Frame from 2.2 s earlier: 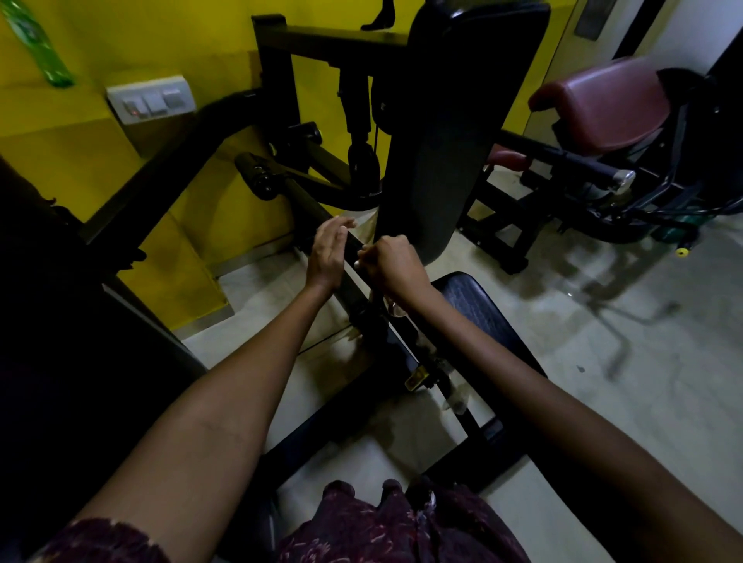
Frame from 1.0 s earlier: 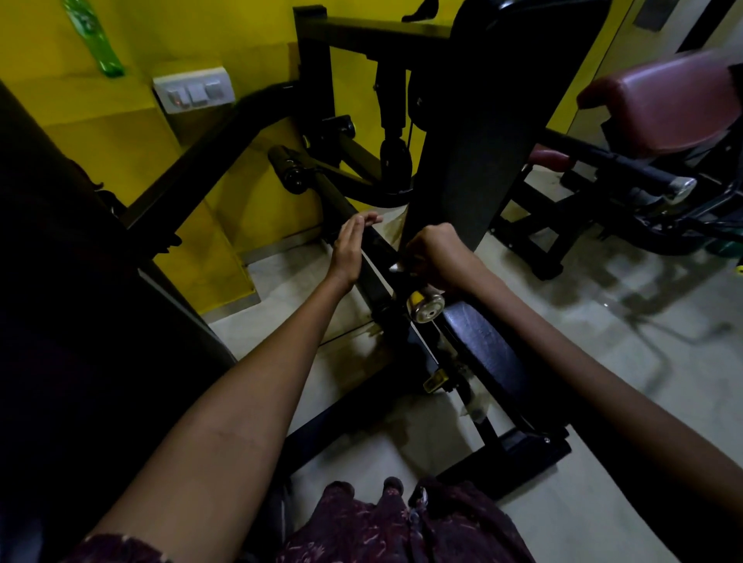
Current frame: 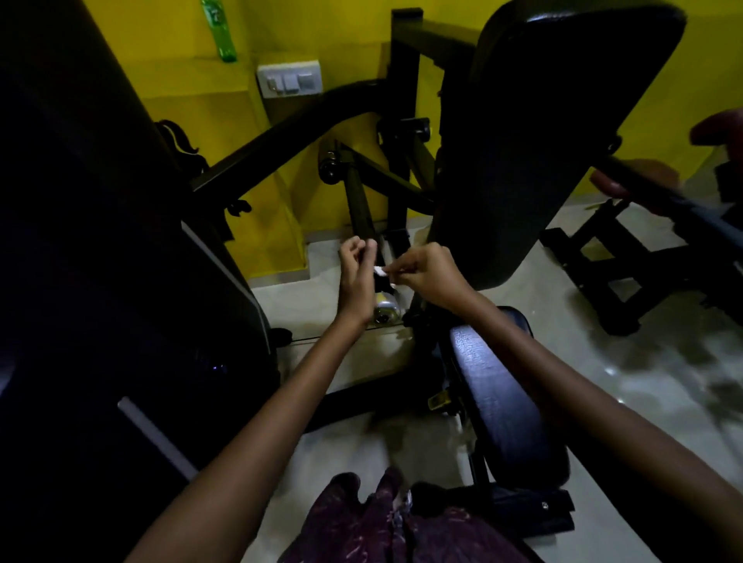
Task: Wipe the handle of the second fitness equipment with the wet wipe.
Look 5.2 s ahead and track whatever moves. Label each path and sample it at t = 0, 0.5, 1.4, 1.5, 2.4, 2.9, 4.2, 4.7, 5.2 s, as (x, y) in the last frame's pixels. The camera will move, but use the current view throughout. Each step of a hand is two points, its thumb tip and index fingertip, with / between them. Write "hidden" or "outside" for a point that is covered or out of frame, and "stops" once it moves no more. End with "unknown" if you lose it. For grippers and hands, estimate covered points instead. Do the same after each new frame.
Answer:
white wet wipe: (381, 272) (365, 249) (368, 216) (358, 231) (359, 205) (356, 193) (354, 202) (352, 193) (357, 190)
left hand: (377, 247)/(366, 242) (398, 288)/(383, 272) (414, 293)/(406, 271) (412, 292)/(409, 282) (394, 264)/(396, 261) (388, 254)/(394, 260) (380, 226)/(386, 254) (405, 255)/(381, 229) (403, 251)/(369, 212)
right hand: (393, 275)/(391, 268) (367, 249)/(370, 245) (372, 223)/(371, 219) (366, 227)/(365, 225) (368, 206)/(366, 203) (365, 193)/(363, 191) (365, 201)/(361, 199) (359, 191)/(357, 190) (365, 194)/(363, 191)

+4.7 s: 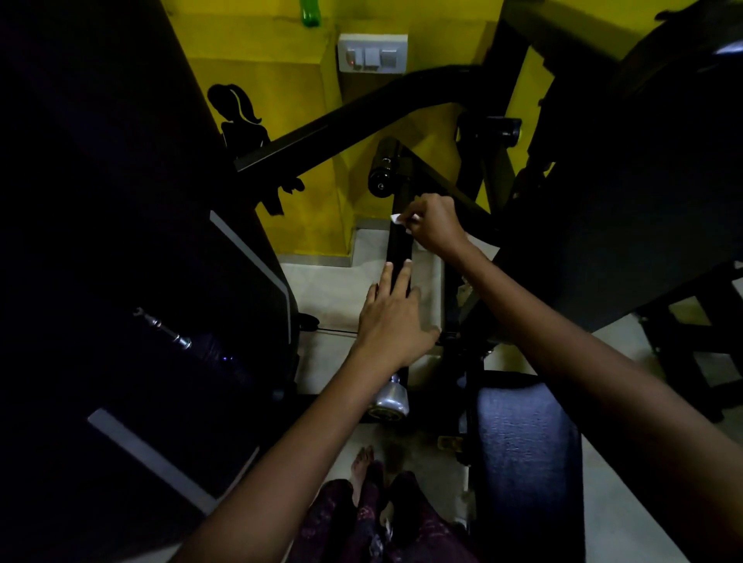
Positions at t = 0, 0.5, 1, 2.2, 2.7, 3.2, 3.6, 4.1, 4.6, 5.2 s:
white wet wipe: (397, 219) (403, 218) (404, 203) (399, 192) (392, 204) (389, 220) (391, 220) (394, 218) stops
left hand: (438, 321)/(418, 278) (438, 315)/(408, 255) (441, 291)/(407, 237) (425, 285)/(399, 233) (432, 296)/(400, 234) (434, 297)/(402, 235) (439, 301)/(414, 253) (423, 313)/(428, 331) (419, 312)/(433, 318) (410, 316)/(426, 326)
right hand: (406, 220)/(403, 217) (412, 224)/(411, 219) (409, 204)/(409, 202) (402, 190)/(399, 188) (396, 198)/(394, 194) (398, 215)/(391, 216) (401, 214)/(397, 214) (401, 213)/(397, 213) (400, 211)/(397, 212) (397, 210)/(391, 207)

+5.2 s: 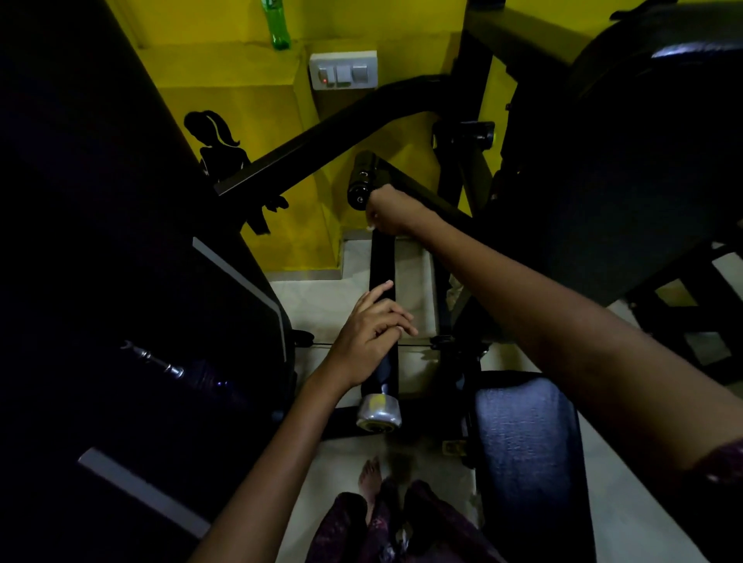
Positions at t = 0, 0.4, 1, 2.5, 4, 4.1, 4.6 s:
white wet wipe: (370, 226) (374, 254) (388, 202) (397, 244) (385, 305) (388, 294) (384, 306)
left hand: (396, 326)/(414, 334) (400, 327)/(413, 338) (399, 324)/(417, 321) (397, 323)/(417, 322) (419, 375)/(374, 323) (415, 375)/(365, 326) (408, 376)/(365, 338)
right hand: (377, 221)/(371, 218) (380, 247)/(373, 249) (391, 201)/(394, 199) (396, 258)/(395, 248) (395, 306)/(392, 299) (395, 293)/(392, 289) (398, 304)/(388, 301)

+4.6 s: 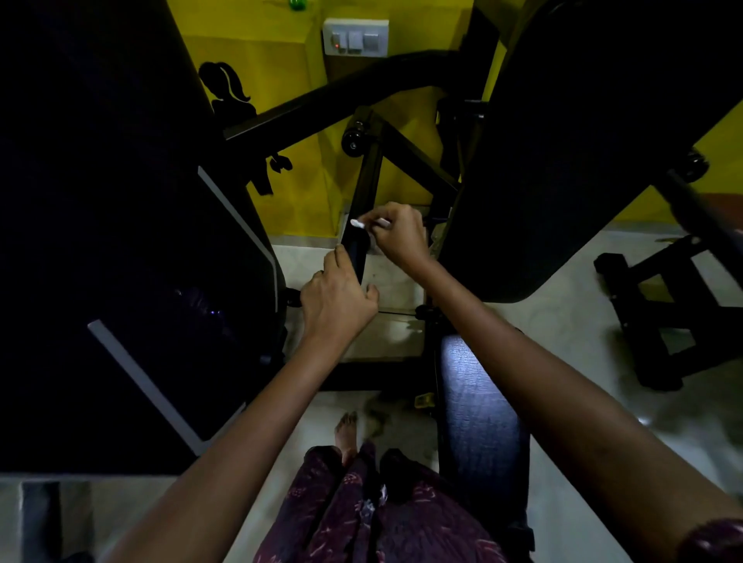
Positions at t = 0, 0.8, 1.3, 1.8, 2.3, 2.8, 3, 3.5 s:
white wet wipe: (359, 224) (356, 222) (360, 240) (341, 271) (333, 253) hidden hidden hidden
left hand: (371, 278)/(338, 244) (373, 295)/(368, 280) (336, 228)/(351, 233) (347, 215)/(365, 212) (374, 168)/(389, 174) (368, 150)/(385, 169) stops
right hand: (371, 222)/(363, 220) (370, 222)/(363, 220) (362, 250)/(358, 241) (351, 286)/(342, 273) (323, 255)/(330, 261) (343, 221)/(345, 222) (343, 214)/(342, 213) (341, 198)/(347, 204)

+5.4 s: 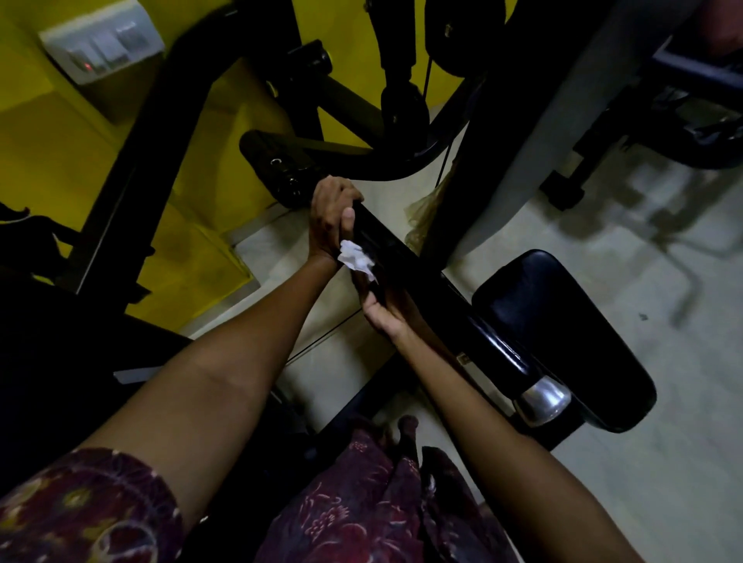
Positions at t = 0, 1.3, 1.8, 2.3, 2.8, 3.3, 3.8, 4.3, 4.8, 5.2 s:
white wet wipe: (356, 259) hidden hidden (563, 390) (546, 384) (546, 384) (548, 392) (544, 410) (558, 408) (553, 422)

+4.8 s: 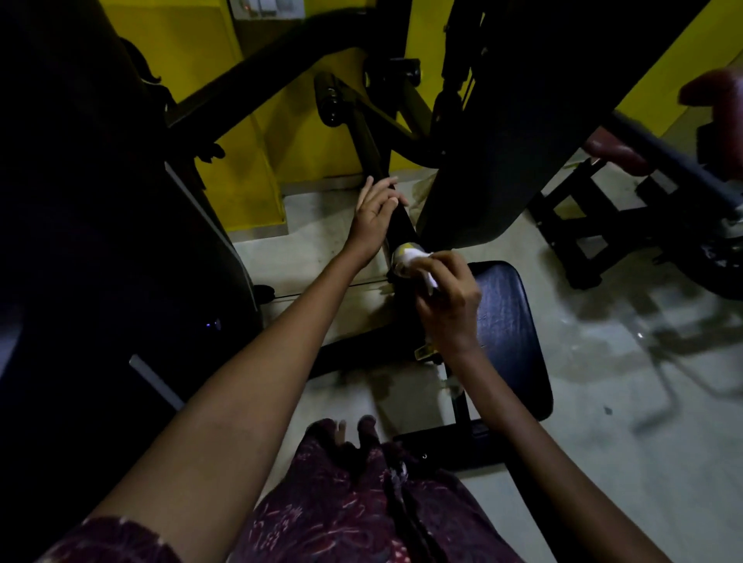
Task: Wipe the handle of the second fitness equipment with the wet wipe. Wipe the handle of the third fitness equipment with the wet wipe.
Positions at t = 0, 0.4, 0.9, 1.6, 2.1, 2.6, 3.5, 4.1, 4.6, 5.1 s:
white wet wipe: (417, 262) (408, 265) (404, 239) (389, 273) (421, 272) (440, 262) (339, 396) outside outside outside
left hand: (393, 203)/(406, 210) (391, 203)/(406, 211) (393, 202)/(406, 212) (399, 198)/(409, 213) (394, 202)/(406, 209) (387, 218)/(399, 212) (330, 366)/(330, 374) outside outside outside
right hand: (416, 272)/(417, 263) (410, 271)/(407, 263) (426, 255)/(405, 240) (392, 274)/(394, 257) (431, 265)/(424, 247) (451, 253)/(436, 233) (342, 371)/(342, 388) outside outside outside

